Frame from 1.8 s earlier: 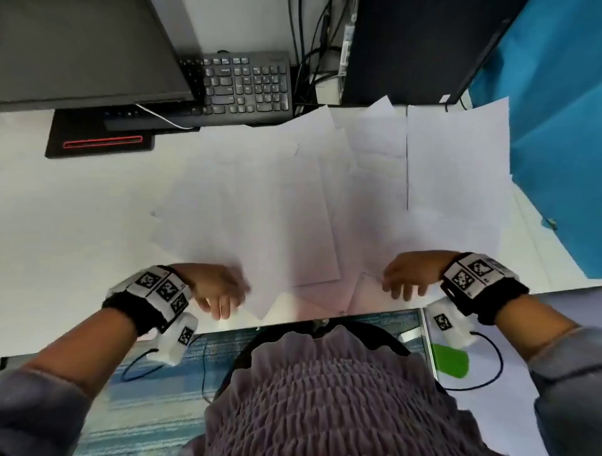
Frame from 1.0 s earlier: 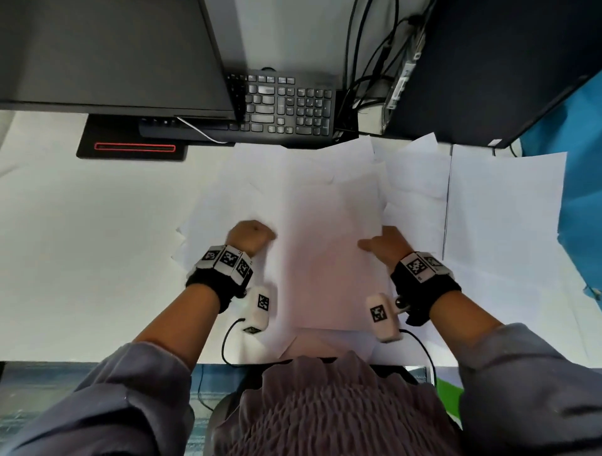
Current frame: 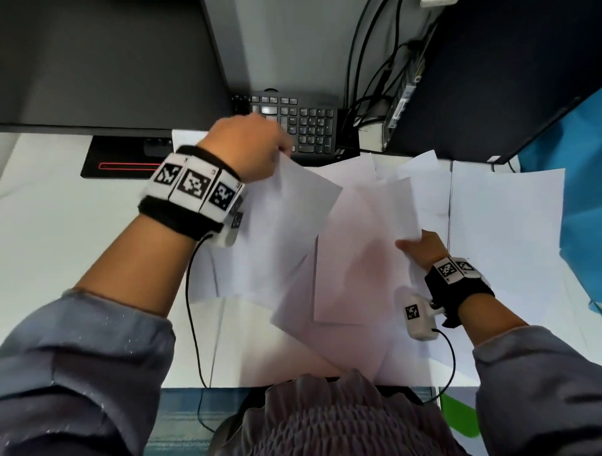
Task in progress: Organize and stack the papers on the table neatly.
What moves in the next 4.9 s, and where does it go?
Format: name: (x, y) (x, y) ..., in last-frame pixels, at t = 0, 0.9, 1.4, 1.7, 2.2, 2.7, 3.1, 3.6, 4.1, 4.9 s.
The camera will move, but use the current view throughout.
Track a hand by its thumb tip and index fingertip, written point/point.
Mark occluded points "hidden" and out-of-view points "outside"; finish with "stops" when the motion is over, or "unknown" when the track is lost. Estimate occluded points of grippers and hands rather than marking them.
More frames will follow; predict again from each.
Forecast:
stack of white papers: (365, 254) (341, 254) (336, 258) (332, 259) (344, 255) (353, 262) (352, 285) (341, 257) (371, 234) (366, 244)
white paper sheets: hidden hidden hidden hidden (256, 127) (306, 135) (335, 145) hidden hidden hidden
left hand: (268, 148)/(289, 155) (316, 193)/(302, 168) (249, 222)/(219, 222) (252, 231)/(238, 221) (220, 150)/(217, 135) (267, 150)/(261, 142) (297, 146)/(295, 123) (307, 271)/(277, 245) (341, 243)/(338, 233) (332, 254)/(324, 247)
right hand: (396, 241)/(401, 240) (382, 263)/(385, 247) (386, 262)/(388, 248) (387, 263)/(389, 249) (385, 233)/(394, 239) (394, 232)/(385, 237) (423, 225)/(394, 241) (376, 272)/(389, 251) (420, 267)/(421, 233) (522, 261)/(554, 256)

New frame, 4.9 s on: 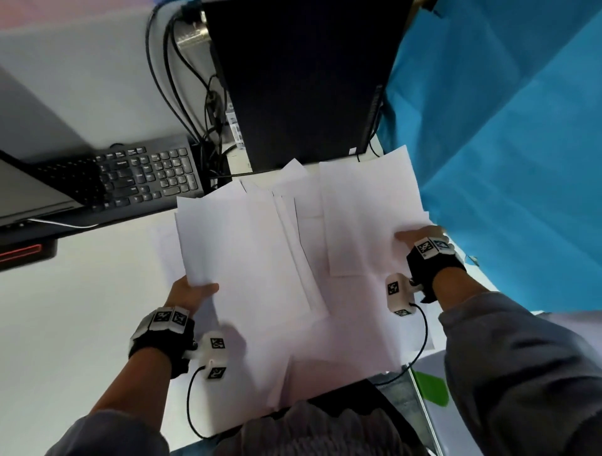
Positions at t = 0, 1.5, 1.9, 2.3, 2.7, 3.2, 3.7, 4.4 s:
stack of white papers: (249, 268) (199, 259) (200, 260) (216, 270) (230, 272) (233, 296) (241, 270) (214, 266)
white paper sheets: (372, 214) (326, 59) (344, 50) (343, 180) (325, 180) (246, 203) hidden hidden
left hand: (217, 288)/(211, 283) (165, 283)/(158, 272) (167, 284)/(162, 273) (181, 291)/(176, 280) (192, 291)/(187, 280) (207, 283)/(199, 274) (195, 268)/(193, 271) (185, 291)/(178, 284)
right hand: (396, 239)/(424, 225) (394, 82)/(388, 65) (366, 131)/(378, 114) (391, 186)/(390, 181) (356, 197)/(359, 194) (293, 201)/(286, 207) (324, 225)/(329, 217) (351, 277)/(362, 232)

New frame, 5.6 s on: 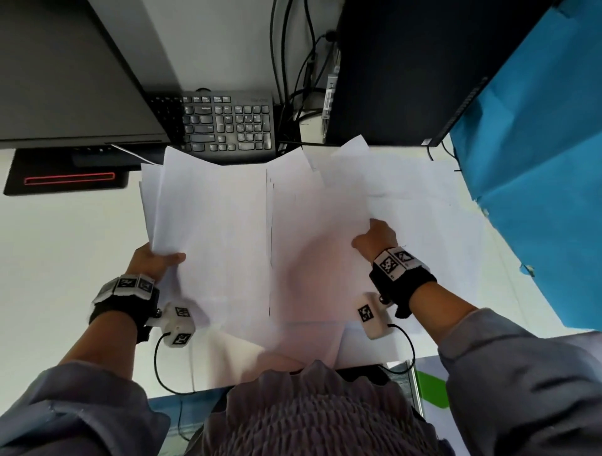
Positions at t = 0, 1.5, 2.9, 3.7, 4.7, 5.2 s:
stack of white papers: (218, 243) (191, 242) (198, 237) (245, 242) (275, 236) (266, 214)
bunch of white paper sheets: (320, 249) (339, 203) (385, 214) (365, 240) (399, 100) (418, 47)
left hand: (183, 256)/(173, 248) (157, 263)/(152, 253) (166, 255)/(156, 248) (206, 255)/(197, 242) (243, 242)/(235, 236) (238, 210)/(234, 202)
right hand: (358, 241)/(366, 228) (376, 193)/(377, 193) (423, 212)/(427, 209) (389, 252)/(399, 241) (440, 144)/(428, 131) (452, 99)/(463, 94)

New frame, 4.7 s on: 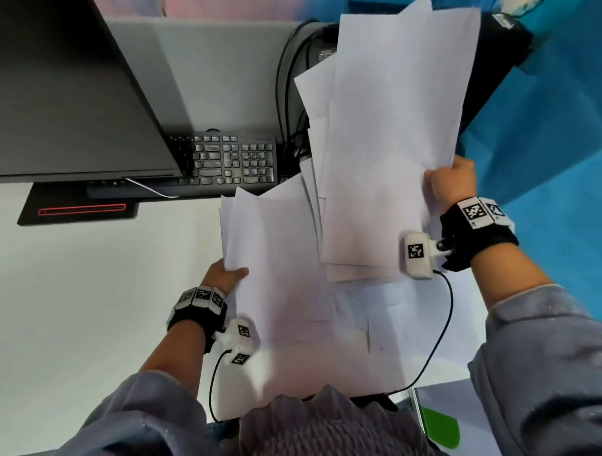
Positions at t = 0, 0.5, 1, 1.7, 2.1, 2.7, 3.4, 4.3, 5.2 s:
stack of white papers: (277, 263) (270, 242) (313, 272) (292, 281) (269, 268) (235, 278) (240, 279) (260, 274) (277, 276)
bunch of white paper sheets: (390, 141) (405, 98) hidden hidden hidden hidden hidden hidden hidden
bunch of white paper sheets: hidden hidden hidden hidden hidden (317, 235) (339, 247) (402, 143) hidden
left hand: (247, 270)/(239, 264) (244, 239)/(239, 231) (262, 250)/(249, 264) (269, 244)/(259, 261) (246, 261)/(224, 265) (205, 281)/(194, 283) (209, 278)/(196, 280) (231, 267)/(215, 266) (256, 272)/(243, 269)
right hand: (429, 178)/(418, 167) (437, 141)/(446, 136) (368, 280)/(359, 270) (340, 258)/(357, 232) (336, 246)/(345, 227) (333, 248)/(347, 237) (373, 248)/(390, 244) (430, 189)/(434, 173) (310, 276)/(331, 236)

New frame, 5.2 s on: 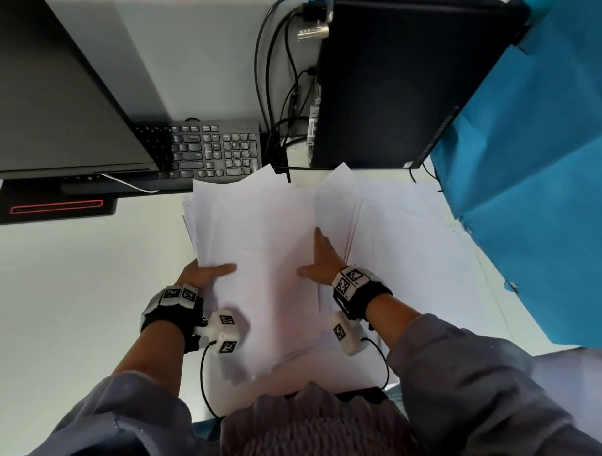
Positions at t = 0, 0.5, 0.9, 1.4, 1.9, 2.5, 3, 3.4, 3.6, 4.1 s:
stack of white papers: (262, 273) (250, 244) (251, 254) (254, 265) (256, 268) (256, 266) (262, 292) (279, 274) (282, 276) (271, 272)
bunch of white paper sheets: (404, 244) (394, 255) (397, 262) (387, 249) (380, 242) (397, 186) (339, 195) hidden hidden hidden
white paper sheets: hidden hidden hidden hidden hidden hidden hidden (413, 237) (413, 237) (398, 224)
left hand: (240, 270)/(227, 266) (221, 262)/(215, 243) (224, 264)/(214, 246) (221, 265)/(210, 249) (221, 265)/(210, 250) (218, 271)/(207, 257) (228, 275)/(221, 267) (221, 241)/(233, 245) (228, 238)/(229, 251) (231, 266)/(218, 263)
right hand: (296, 272)/(318, 230) (408, 261)/(453, 250) (429, 275)/(488, 269) (428, 253)/(447, 258) (419, 260)/(431, 253) (452, 210)/(452, 195) (405, 220)/(403, 212) (346, 264)/(366, 256) (351, 253)/(359, 239) (360, 230)/(375, 233)

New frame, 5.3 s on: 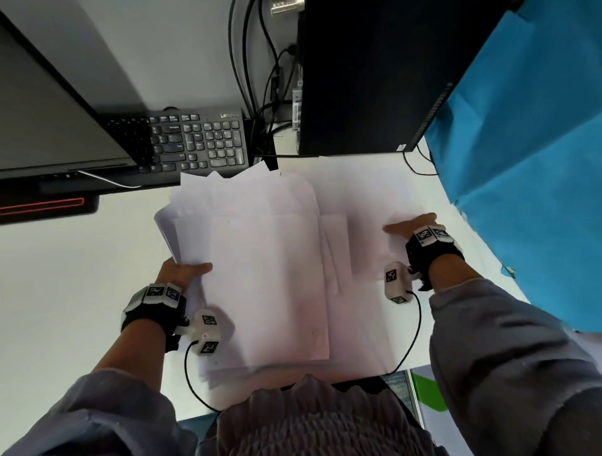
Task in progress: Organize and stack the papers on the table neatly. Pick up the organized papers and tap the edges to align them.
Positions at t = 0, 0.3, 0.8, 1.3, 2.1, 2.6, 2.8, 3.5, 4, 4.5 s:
stack of white papers: (254, 273) (254, 274) (256, 272) (254, 272) (249, 264) (257, 268) (255, 267) (258, 231) (246, 122) (265, 171)
white paper sheets: (367, 207) (362, 207) (409, 101) hidden hidden hidden hidden hidden hidden hidden
left hand: (212, 269)/(202, 261) (211, 270)/(199, 266) (197, 239)/(199, 261) (165, 250)/(169, 261) (205, 228)/(196, 233) (222, 252)/(211, 243) (226, 251)/(215, 246) (227, 243)/(211, 237) (205, 189)/(190, 175) (203, 196)/(193, 169)
right hand: (379, 227)/(432, 217) (379, 241)/(394, 232) (445, 150)/(445, 136) (327, 256)/(340, 236) (310, 236)/(332, 208) (331, 236)/(336, 232) (314, 233)/(313, 237) (295, 242)/(315, 233) (319, 168)/(327, 151) (335, 181)/(341, 153)

